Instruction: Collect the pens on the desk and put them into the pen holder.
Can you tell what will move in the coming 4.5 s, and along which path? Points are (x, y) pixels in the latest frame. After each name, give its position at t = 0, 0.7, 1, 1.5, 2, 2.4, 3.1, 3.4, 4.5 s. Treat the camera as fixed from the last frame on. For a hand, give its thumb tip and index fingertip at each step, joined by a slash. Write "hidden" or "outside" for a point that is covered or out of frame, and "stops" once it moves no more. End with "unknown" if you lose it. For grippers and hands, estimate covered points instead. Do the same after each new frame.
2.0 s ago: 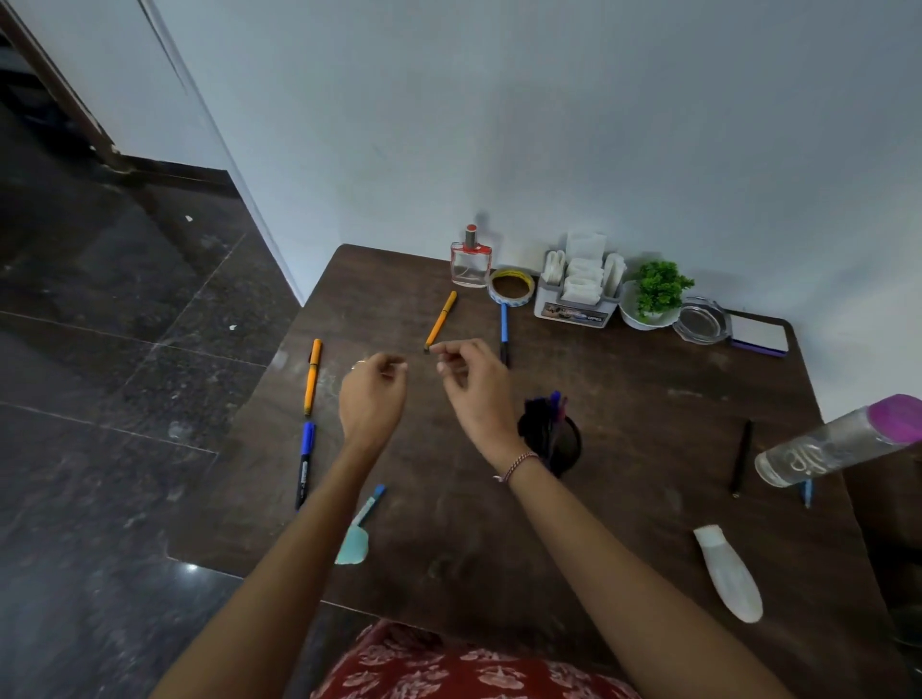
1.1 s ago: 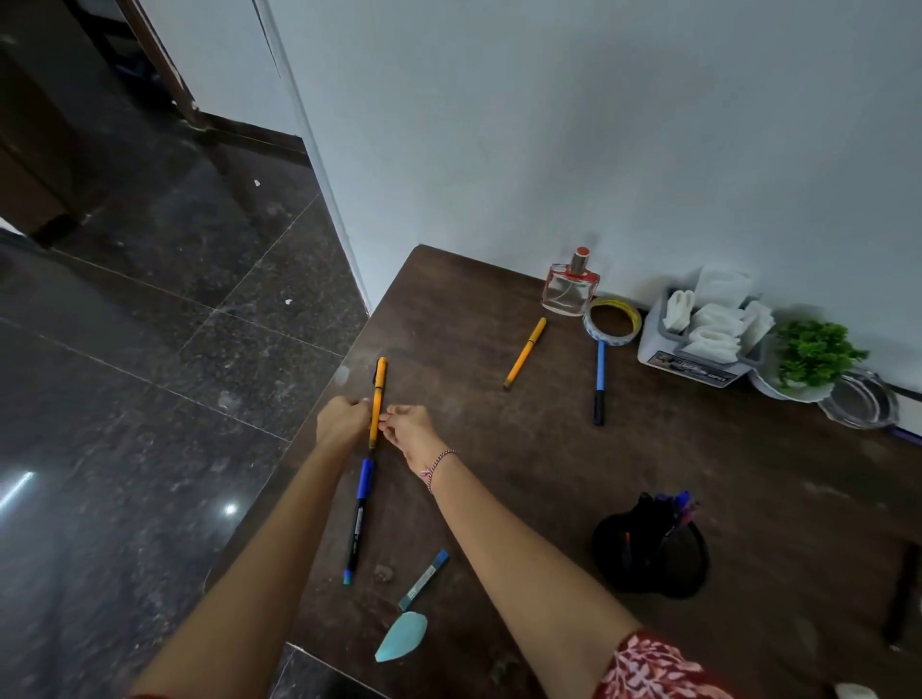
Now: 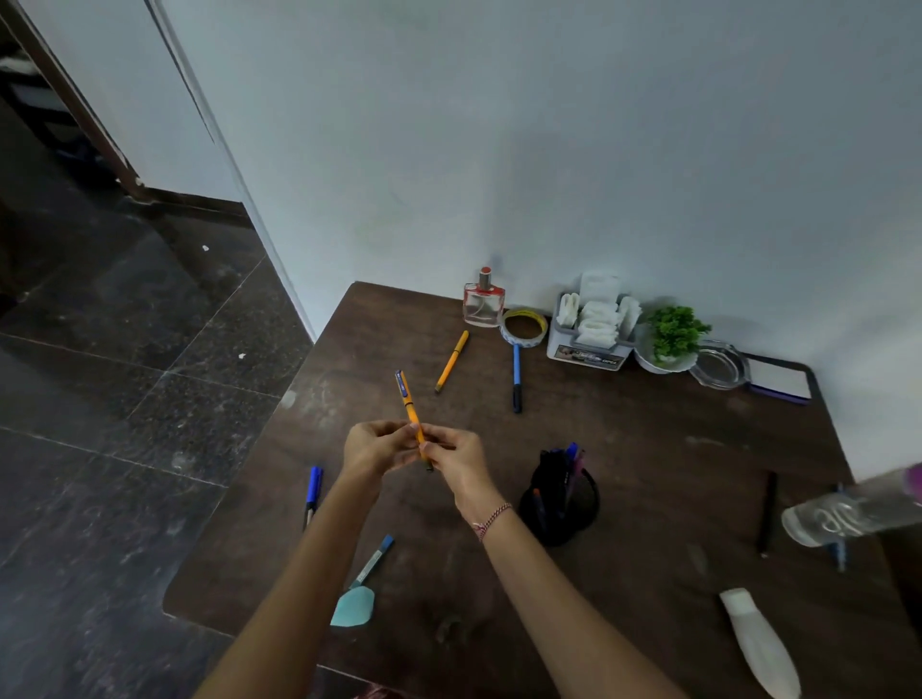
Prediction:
orange pen: (412, 417) (559, 411) (588, 439) (585, 484) (571, 504) (573, 486) stops
blue pen with black cap: (517, 378) (517, 378) (517, 378) (517, 378) (517, 378) (517, 378) (518, 376) (517, 382) (557, 349)
left hand: (416, 428)/(416, 431) (557, 438)/(551, 427) (591, 460)/(584, 449) (599, 464)/(595, 444) (574, 483)/(570, 473) (536, 411)/(533, 417) (510, 378)/(519, 392) (513, 397)/(514, 403) (559, 377)/(554, 367)
right hand: (423, 446)/(417, 431) (589, 395)/(589, 371) (609, 416)/(614, 393) (605, 456)/(596, 437) (588, 477)/(579, 461) (600, 415)/(590, 404) (531, 404)/(528, 401) (527, 410)/(527, 402) (566, 389)/(564, 357)

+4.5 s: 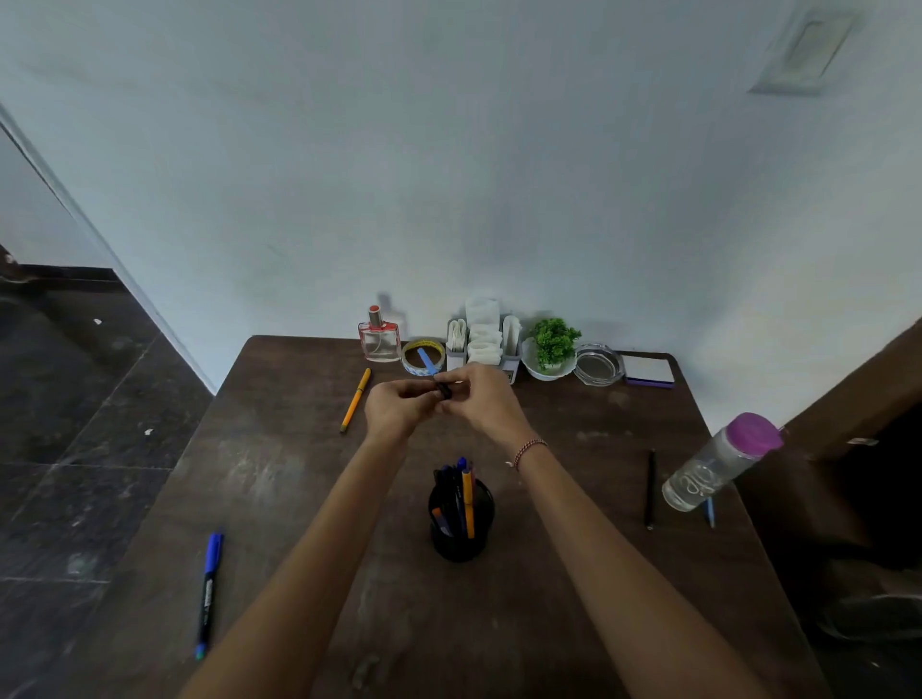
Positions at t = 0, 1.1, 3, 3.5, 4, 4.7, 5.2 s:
blue pen with black cap: (434, 372) (463, 473) hidden hidden hidden hidden hidden
left hand: (436, 398)/(432, 389) (463, 457)/(459, 446) (332, 407)/(335, 408) (330, 387)/(335, 404) (341, 413)/(345, 419) (344, 421)/(345, 423) (369, 426)/(369, 429)
right hand: (439, 407)/(436, 378) (462, 451)/(462, 433) (369, 403)/(385, 381) unknown

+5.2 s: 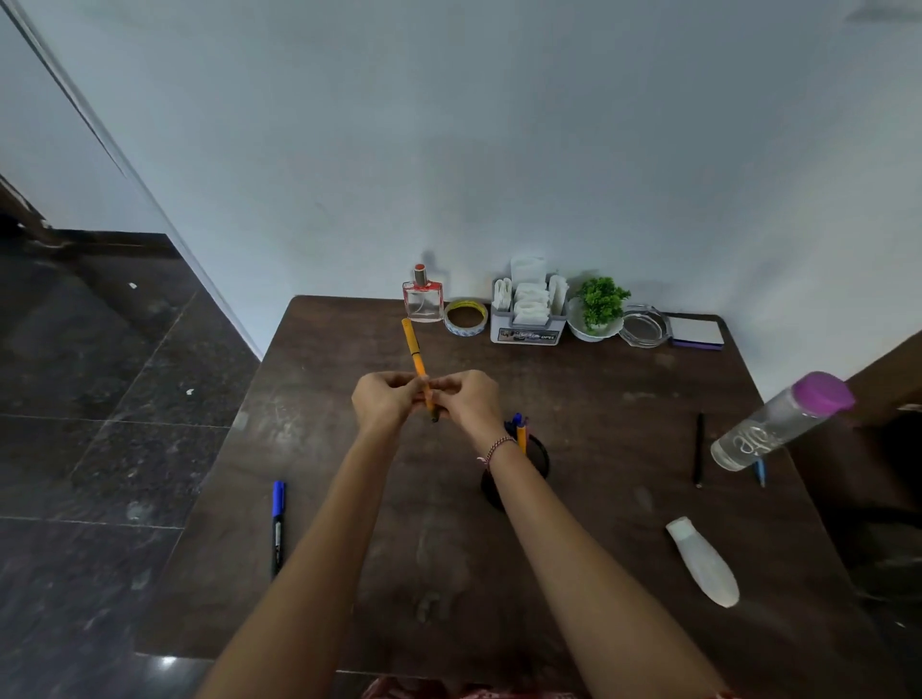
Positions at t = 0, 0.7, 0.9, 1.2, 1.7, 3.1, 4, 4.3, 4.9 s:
orange pen: (419, 368) (516, 400) (525, 412) (528, 430) (521, 463) (500, 453) stops
short teal pen with blue cap: (346, 552) (346, 552) (346, 552) (346, 552) (346, 552) (346, 552) (347, 537) (356, 488) (466, 438)
left hand: (424, 378)/(424, 381) (510, 419)/(502, 410) (524, 427)/(516, 418) (529, 412)/(523, 400) (512, 440)/(513, 429) (335, 509)/(336, 512) (339, 548)/(337, 540) (348, 500)/(350, 494) (461, 435)/(459, 433)
right hand: (423, 392)/(426, 387) (527, 374)/(529, 358) (532, 378)/(538, 364) (533, 393)/(535, 377) (527, 441)/(518, 423) (364, 510)/(357, 493) (357, 518)/(355, 507) (368, 477)/(360, 477) (472, 422)/(471, 418)

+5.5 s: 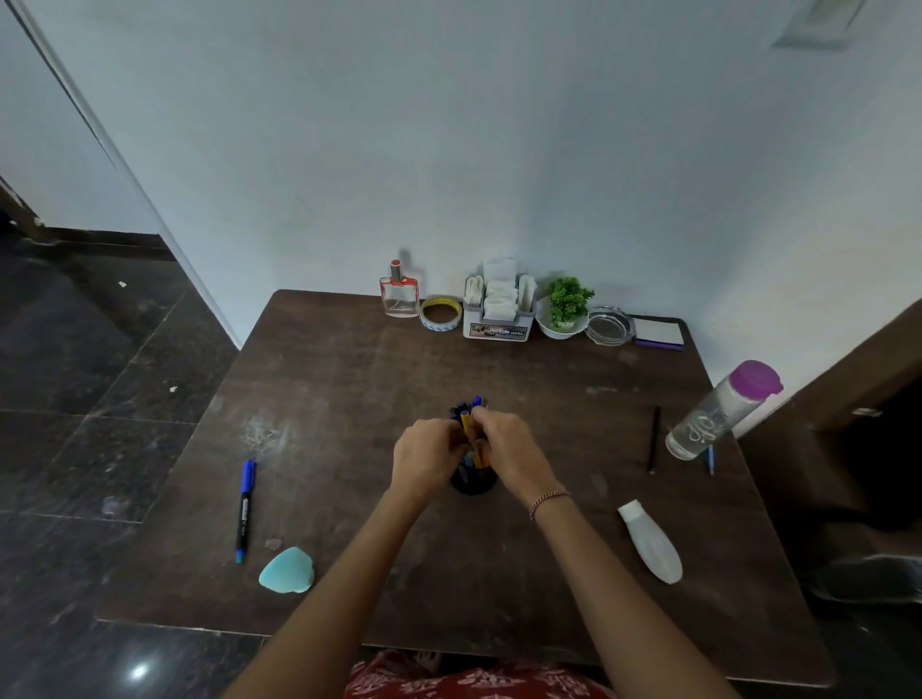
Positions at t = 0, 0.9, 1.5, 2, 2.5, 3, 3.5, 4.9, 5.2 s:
black marker with blue cap: (244, 510) (244, 510) (244, 510) (244, 510) (254, 497) (324, 428) (419, 387) (481, 430) (474, 427)
left hand: (463, 438)/(465, 440) (450, 440)/(451, 446) (325, 429)/(329, 429) (239, 511)/(236, 512) (247, 513)/(249, 505) (325, 442)/(316, 435) (423, 396)/(416, 400) (475, 429)/(475, 416) (467, 427)/(467, 415)
right hand: (478, 437)/(475, 440) (465, 451)/(462, 448) (343, 435)/(335, 429) (272, 523)/(261, 518) (259, 517)/(255, 505) (319, 461)/(325, 446) (429, 410)/(425, 401) (486, 422)/(484, 408) (482, 419)/(479, 409)

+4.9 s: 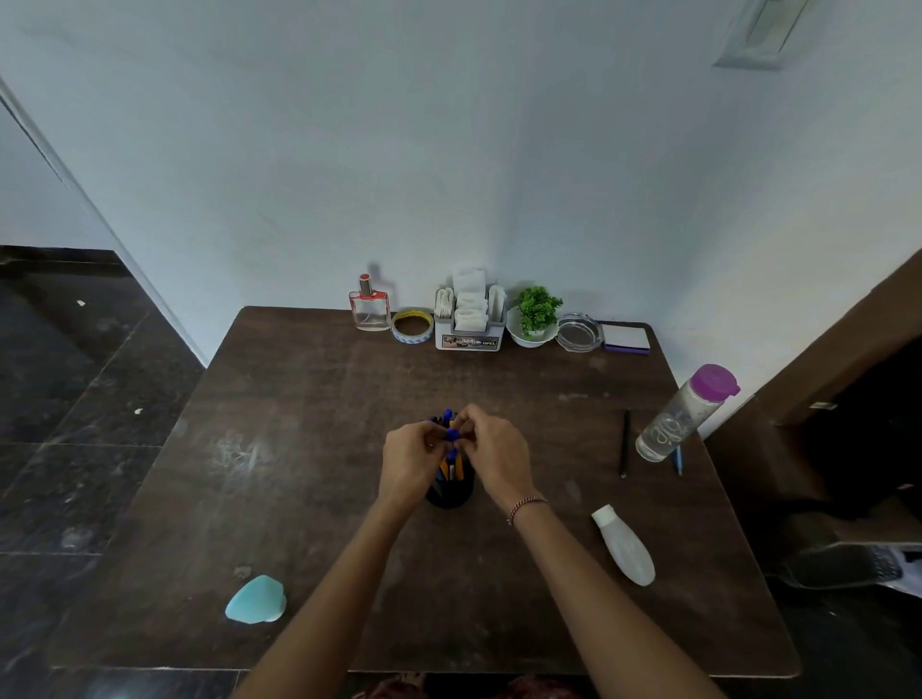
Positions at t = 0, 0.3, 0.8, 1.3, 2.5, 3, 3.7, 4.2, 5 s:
thin black pen: (624, 444) (624, 444) (624, 444) (624, 444) (608, 434) (564, 391) (451, 408) (432, 434) (436, 453)
left hand: (446, 443)/(446, 430) (439, 441)/(439, 428) (456, 410)/(442, 384) (546, 445)/(559, 426) (602, 461)/(608, 459) (576, 419)/(571, 423) (453, 418)/(448, 412) (434, 444)/(431, 434) (430, 457)/(430, 450)
right hand: (457, 435)/(455, 422) (453, 433)/(450, 422) (472, 420)/(465, 412) (613, 438)/(604, 427) (612, 464)/(612, 460) (580, 439)/(579, 431) (465, 399)/(466, 383) (439, 432)/(432, 423) (444, 455)/(438, 447)

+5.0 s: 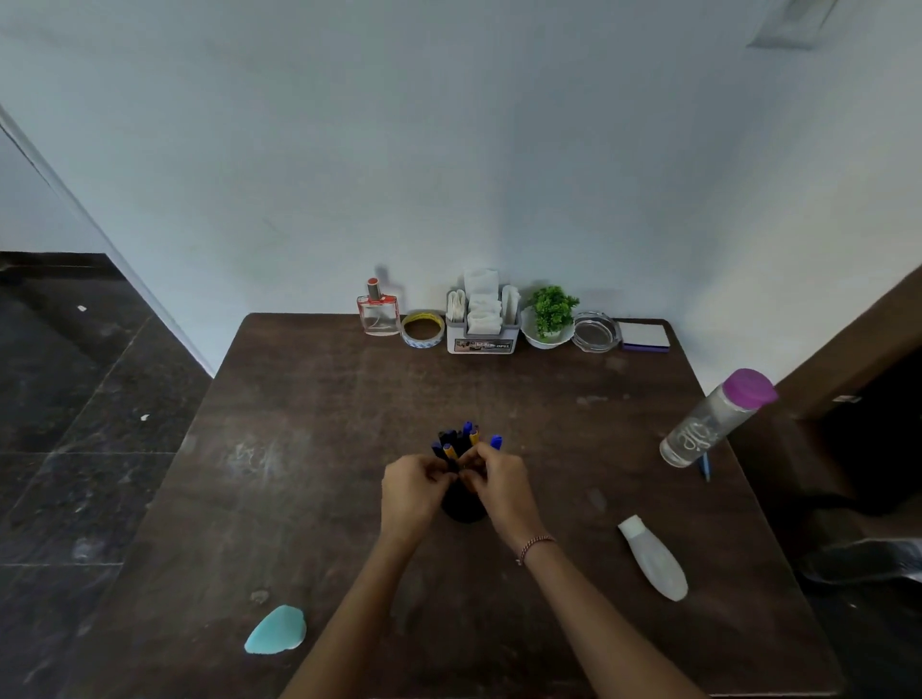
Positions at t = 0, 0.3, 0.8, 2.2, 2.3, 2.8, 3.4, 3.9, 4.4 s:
light blue pen: (706, 466) (706, 466) (706, 466) (712, 448) (713, 451) (738, 471) (624, 485) (532, 467) (481, 450)
left hand: (450, 474)/(449, 465) (449, 445)/(446, 437) (561, 462)/(554, 460) (724, 476)/(720, 470) (723, 480)/(721, 473) (723, 508)/(725, 503) (629, 532)/(625, 522) (526, 504)/(518, 486) (478, 461)/(479, 448)
right hand: (465, 471)/(459, 463) (476, 460)/(472, 454) (576, 464)/(573, 457) (719, 473)/(717, 464) (721, 482)/(718, 473) (736, 520)/(733, 505) (622, 538)/(623, 528) (534, 453)/(533, 438) (485, 460)/(484, 446)

